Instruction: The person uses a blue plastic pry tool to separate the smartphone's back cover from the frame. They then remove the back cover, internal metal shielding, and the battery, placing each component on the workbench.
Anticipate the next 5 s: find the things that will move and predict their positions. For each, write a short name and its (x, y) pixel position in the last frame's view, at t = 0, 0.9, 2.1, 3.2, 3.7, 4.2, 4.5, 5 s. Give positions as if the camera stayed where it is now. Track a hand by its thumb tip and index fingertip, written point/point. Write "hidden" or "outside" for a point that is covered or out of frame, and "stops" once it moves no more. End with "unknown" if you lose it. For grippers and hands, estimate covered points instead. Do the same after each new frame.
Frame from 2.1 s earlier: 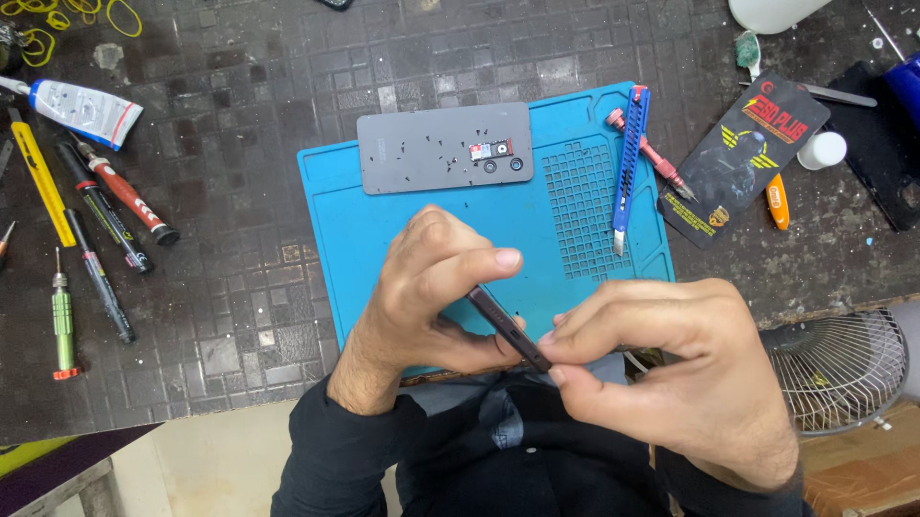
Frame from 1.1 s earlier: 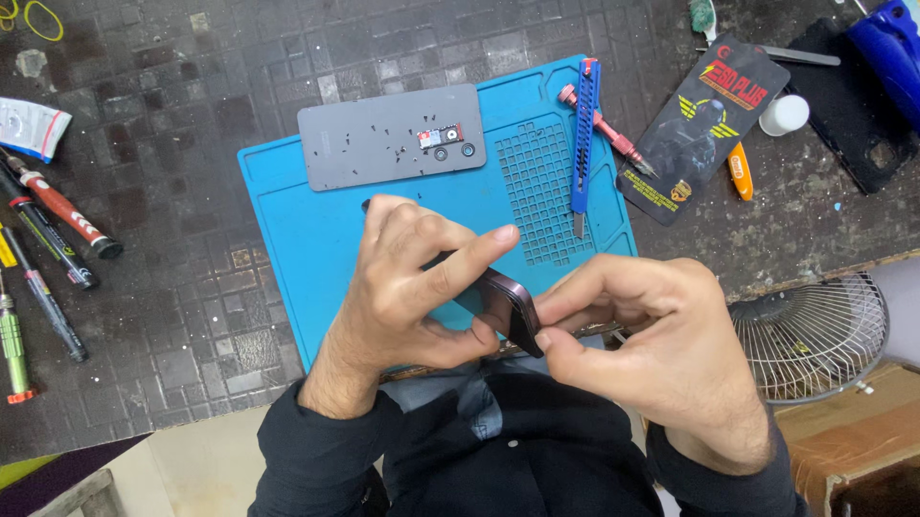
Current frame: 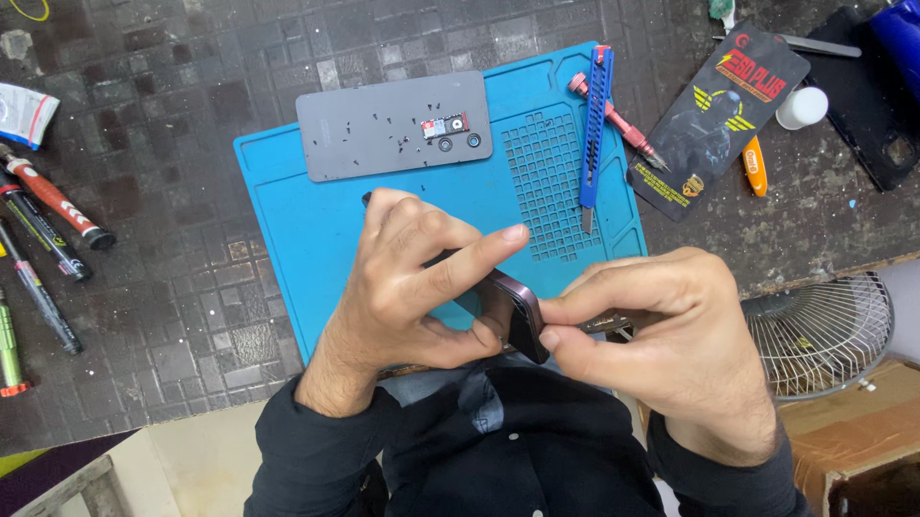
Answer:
dark smartphone without back cover: (497, 300) (495, 302) (506, 310) (469, 270) (477, 296) (469, 281) (472, 299) (452, 292)
blue utility knife: (595, 132) (595, 132) (595, 132) (595, 132) (575, 136) (694, 300) (691, 358) (682, 396)
left hand: (488, 303)/(521, 236) (481, 313)/(528, 255) (480, 320)/(534, 274) (514, 288)/(542, 276) (518, 313)/(466, 228) (526, 316)/(453, 216) (527, 326)/(447, 249) (530, 306)/(427, 249)
right hand: (552, 346)/(545, 322) (551, 342)/(554, 327) (563, 327)/(568, 314) (578, 242)/(581, 231) (576, 185)/(606, 139) (605, 250)/(634, 226) (542, 296)/(590, 265) (538, 316)/(601, 294)

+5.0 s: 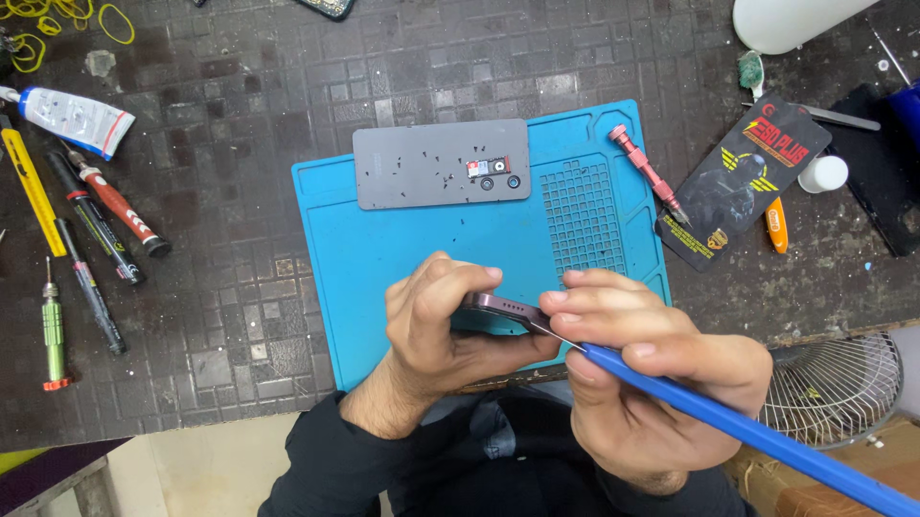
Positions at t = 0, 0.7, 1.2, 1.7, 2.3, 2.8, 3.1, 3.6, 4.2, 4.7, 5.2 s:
dark smartphone without back cover: (503, 313) (512, 313) (510, 319) (516, 322) (528, 340) (533, 343) (535, 346) stops
blue utility knife: (740, 427) (652, 451) (676, 454) (625, 467) (660, 463) (756, 446) (697, 465) (665, 458) (698, 449) (682, 477) (728, 465)
left hand: (568, 332)/(483, 272) (568, 331)/(492, 280) (554, 322)/(485, 286) (561, 325)/(487, 288) (565, 343)/(494, 303) (564, 352)/(493, 312) (561, 356)/(495, 311) (564, 351)/(495, 310) (568, 350)/(498, 311) (569, 350)/(507, 307) (576, 354)/(501, 312)
right hand: (585, 342)/(652, 328) (550, 338)/(584, 337) (550, 333)/(563, 333) (541, 346)/(549, 343) (537, 365)/(576, 365) (556, 360)/(597, 356) (564, 359)/(602, 366) (544, 360)/(586, 355) (556, 361)/(592, 355) (560, 375)/(602, 378) (565, 369)/(599, 365)

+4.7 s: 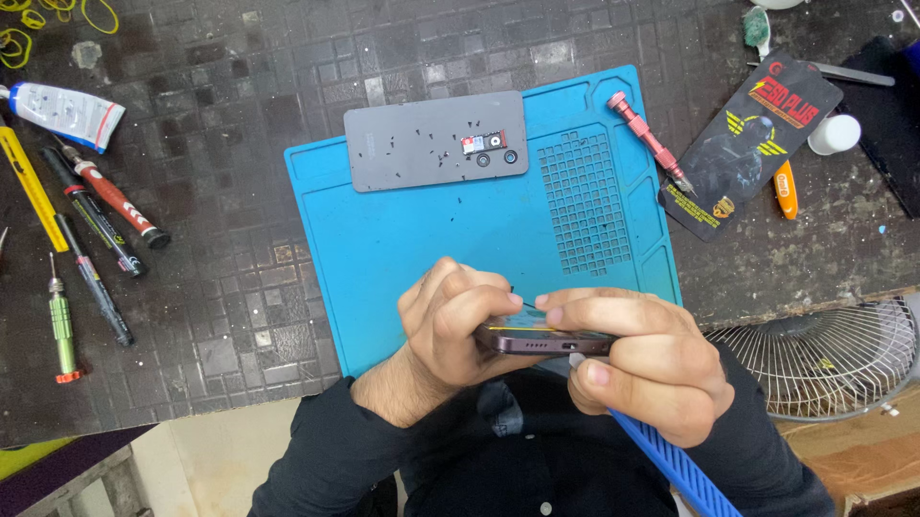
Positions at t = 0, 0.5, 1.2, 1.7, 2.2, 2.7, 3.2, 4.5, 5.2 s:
dark smartphone without back cover: (538, 336) (535, 334) (539, 331) (534, 328) (532, 326) (527, 328) (529, 329) (450, 251) (483, 254)
blue utility knife: (678, 468) (725, 456) (658, 466) (767, 438) (671, 482) (732, 453) (666, 464) (658, 157) (686, 133)
left hand: (569, 335)/(503, 293) (577, 339)/(497, 299) (578, 342)/(490, 298) (576, 336)/(494, 297) (584, 338)/(489, 295) (579, 323)/(488, 299) (578, 329)/(487, 299) (519, 282)/(443, 208) (545, 312)/(477, 226)
right hand: (557, 362)/(599, 365) (561, 356)/(595, 352) (548, 363)/(583, 355) (573, 347)/(597, 344) (565, 376)/(606, 376) (588, 360)/(635, 356) (572, 348)/(617, 357) (595, 224)/(620, 227) (551, 286)/(563, 243)

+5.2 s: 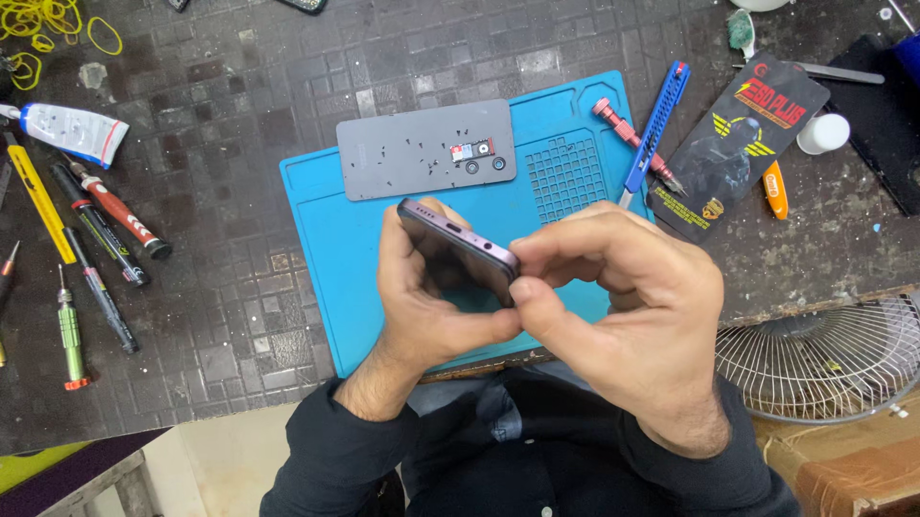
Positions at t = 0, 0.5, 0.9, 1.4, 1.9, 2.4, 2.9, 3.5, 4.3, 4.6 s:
dark smartphone without back cover: (459, 258) (447, 274) (472, 298) (450, 319) (445, 322) (441, 322) (453, 343) (513, 271) (455, 218) (463, 220)
left hand: (524, 315)/(456, 233) (508, 314)/(415, 200) (536, 337)/(477, 247) (514, 363)/(447, 271) (503, 369)/(440, 276) (494, 373)/(431, 269) (534, 352)/(442, 254) (552, 334)/(437, 281) (439, 143)/(417, 138) (457, 150)/(432, 133)
right hand: (522, 287)/(531, 245) (502, 305)/(518, 285) (492, 337)/(532, 330) (467, 348)/(505, 333) (483, 334)/(494, 319) (480, 323)/(496, 312) (508, 347)/(498, 308) (539, 299)/(582, 288) (505, 313)/(519, 283) (508, 306)/(527, 282)

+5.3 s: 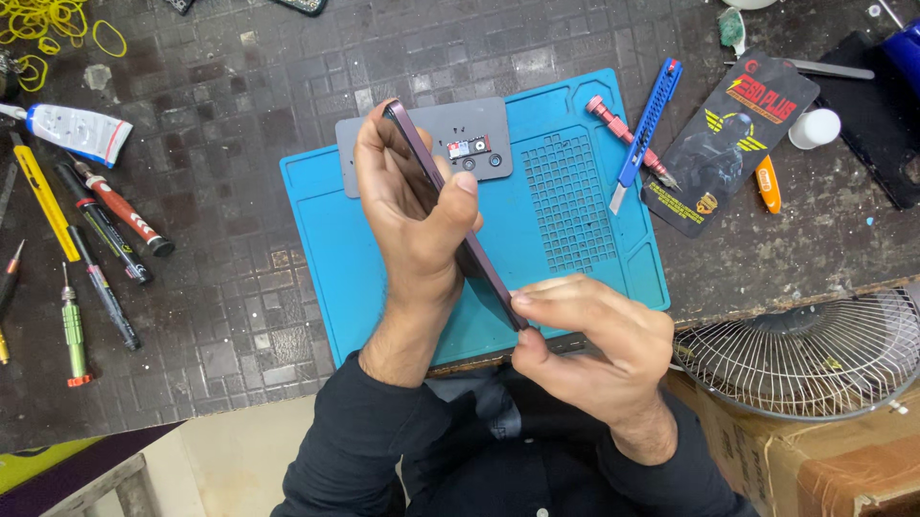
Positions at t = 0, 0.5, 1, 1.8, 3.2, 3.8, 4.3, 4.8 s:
dark smartphone without back cover: (460, 237) (462, 211) (471, 218) (483, 228) (518, 259) (551, 322) (569, 331) (581, 341)
left hand: (472, 178)/(413, 109) (519, 209)/(437, 118) (539, 234)/(446, 147) (553, 257)/(468, 169) (548, 314)/(517, 196) (573, 348)/(555, 259) (606, 389)/(558, 300) (628, 359)/(569, 314)
right hand: (524, 322)/(527, 294) (518, 321)/(512, 285) (515, 297)/(532, 242) (523, 293)/(543, 271) (560, 305)/(585, 279) (607, 371)/(589, 303) (610, 360)/(622, 338) (613, 342)/(612, 308)

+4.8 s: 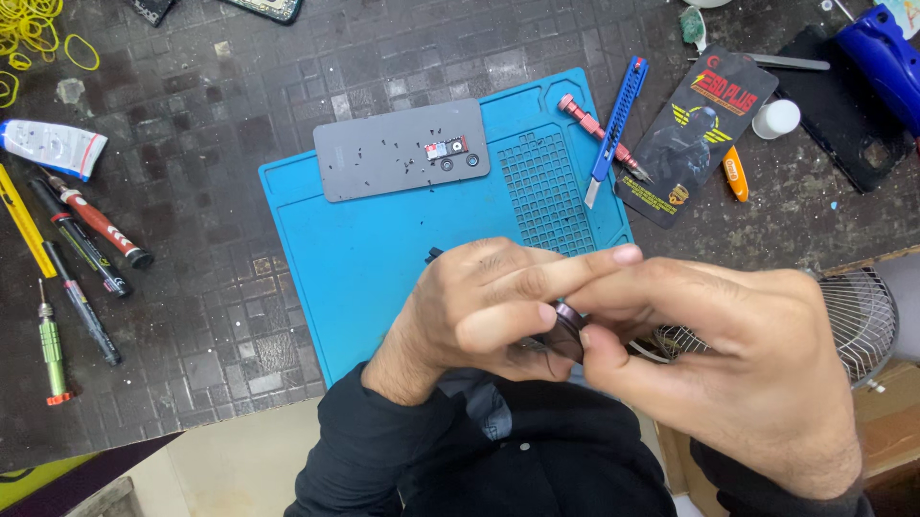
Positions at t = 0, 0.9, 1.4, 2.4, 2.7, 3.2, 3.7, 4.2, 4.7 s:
dark smartphone without back cover: (558, 327) (432, 235) (436, 235) (433, 235) (432, 237) (463, 221) (462, 222) (461, 218) (456, 233)
thin black phone frame: hidden (432, 235) (438, 235) (441, 223) (433, 236) (462, 220) (453, 216) hidden hidden
left hand: (604, 344)/(544, 301) (368, 220)/(411, 135) (350, 209)/(411, 136) (354, 205)/(417, 138) (357, 199)/(420, 121) (368, 169)/(473, 113) (383, 156)/(479, 114) (375, 159)/(473, 109) (378, 165)/(480, 126)
right hand: (588, 327)/(585, 295) (453, 336)/(476, 231) (458, 328)/(496, 229) (451, 315)/(508, 234) (441, 328)/(493, 238) (456, 307)/(518, 232) (471, 326)/(536, 232) (458, 312)/(521, 224) (472, 253)/(471, 193)

